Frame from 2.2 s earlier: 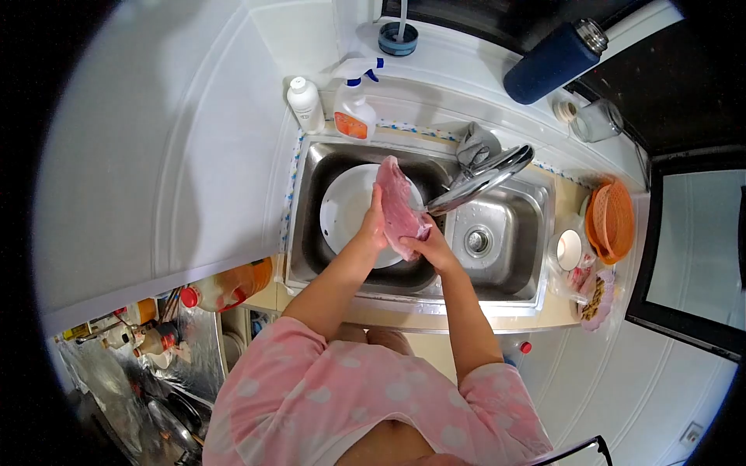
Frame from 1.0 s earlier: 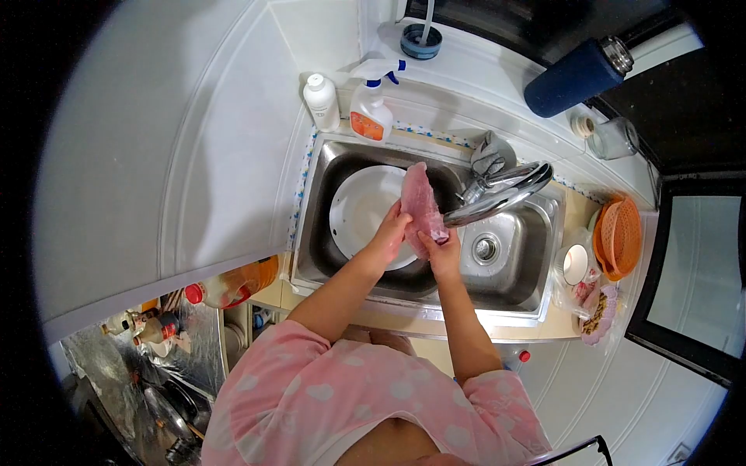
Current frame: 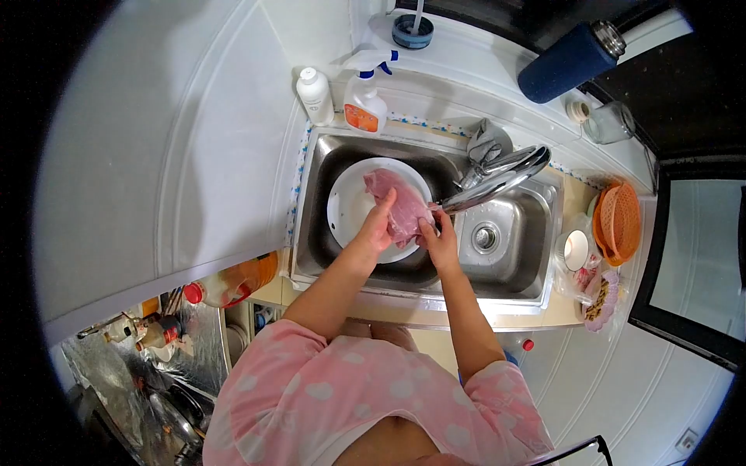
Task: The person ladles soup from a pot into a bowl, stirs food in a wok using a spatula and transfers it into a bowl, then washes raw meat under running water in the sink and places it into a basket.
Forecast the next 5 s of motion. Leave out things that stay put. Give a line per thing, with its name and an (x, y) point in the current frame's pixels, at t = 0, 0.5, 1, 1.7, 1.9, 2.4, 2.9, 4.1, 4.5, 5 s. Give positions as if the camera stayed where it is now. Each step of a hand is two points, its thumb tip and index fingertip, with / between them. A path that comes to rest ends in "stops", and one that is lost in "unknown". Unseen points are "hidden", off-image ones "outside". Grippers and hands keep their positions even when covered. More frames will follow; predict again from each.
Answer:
slab of raw pink meat: (401, 205) (408, 201) (419, 208) (417, 222) (419, 223) (420, 228) (414, 232) (369, 220) (390, 224) (466, 254)
left hand: (391, 191)/(404, 192) (416, 213)/(415, 200) (419, 217)/(413, 199) (421, 191)/(419, 196) (422, 190)/(419, 190) (426, 174)/(423, 168) (396, 182)/(395, 186) (352, 197)/(368, 198) (368, 197)/(393, 202) (449, 225)/(467, 228)
right hand: (422, 220)/(428, 208) (424, 213)/(425, 202) (439, 215)/(423, 206) (434, 218)/(415, 213) (433, 217)/(413, 214) (435, 222)/(412, 225) (435, 221)/(420, 218) (451, 215)/(454, 200) (464, 283)/(472, 264) (532, 279)/(530, 269)

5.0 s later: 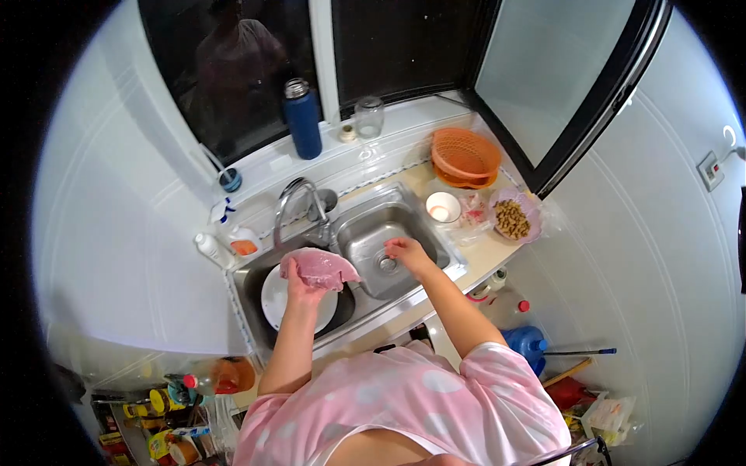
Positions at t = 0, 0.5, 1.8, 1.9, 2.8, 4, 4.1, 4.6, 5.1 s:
slab of raw pink meat: (319, 268) (361, 237) (391, 181) (396, 192) (406, 204) (374, 243) (380, 241) (388, 256) (377, 249)
salmon-pink plastic colander basket: (466, 154) (463, 154) (400, 187) (397, 192) (396, 203) (368, 240) (373, 239) (386, 254) (386, 255)
small white bowl: (443, 207) (443, 207) (443, 207) (443, 207) (443, 207) (440, 208) (441, 207) (444, 204) (383, 231)
left hand: (289, 258)/(309, 254) (328, 232)/(347, 224) (401, 176)/(382, 165) (405, 187)/(388, 176) (392, 236)/(384, 235) (377, 278)/(370, 272) (384, 272)/(377, 268) (388, 277)/(383, 277) (354, 248)/(348, 253)
right hand: (387, 249)/(384, 245) (470, 171)/(462, 176) (436, 202)/(430, 202) (436, 205)/(430, 204) (436, 210)/(435, 212) (438, 223)/(433, 228) (442, 222)/(438, 227) (451, 221)/(451, 228) (399, 243)/(403, 252)

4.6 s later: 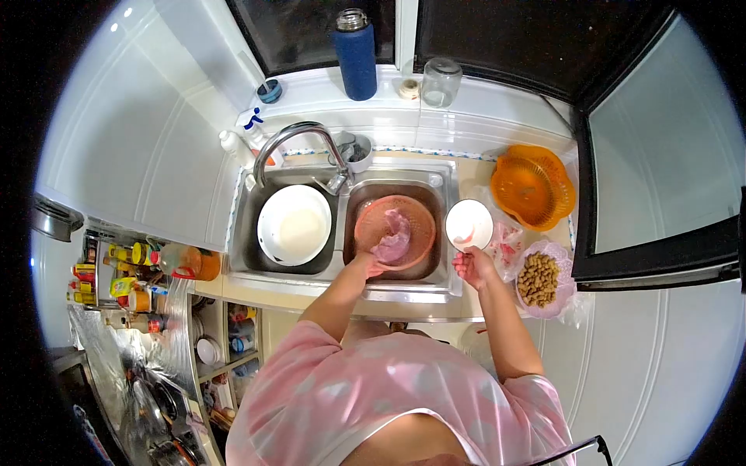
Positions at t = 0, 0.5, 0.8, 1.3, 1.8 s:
slab of raw pink meat: (394, 236) (376, 227) stops
small white bowl: (469, 225) (384, 216) (302, 213) (266, 188) (277, 198)
left hand: (379, 257)/(377, 252) (338, 219)/(340, 216) (279, 216)/(295, 213) (240, 192)/(258, 187) (250, 196)/(274, 196)
right hand: (465, 247)/(459, 255) (393, 238)/(390, 249) (317, 211)/(318, 233) (309, 185)/(314, 184) (309, 186)/(313, 182)

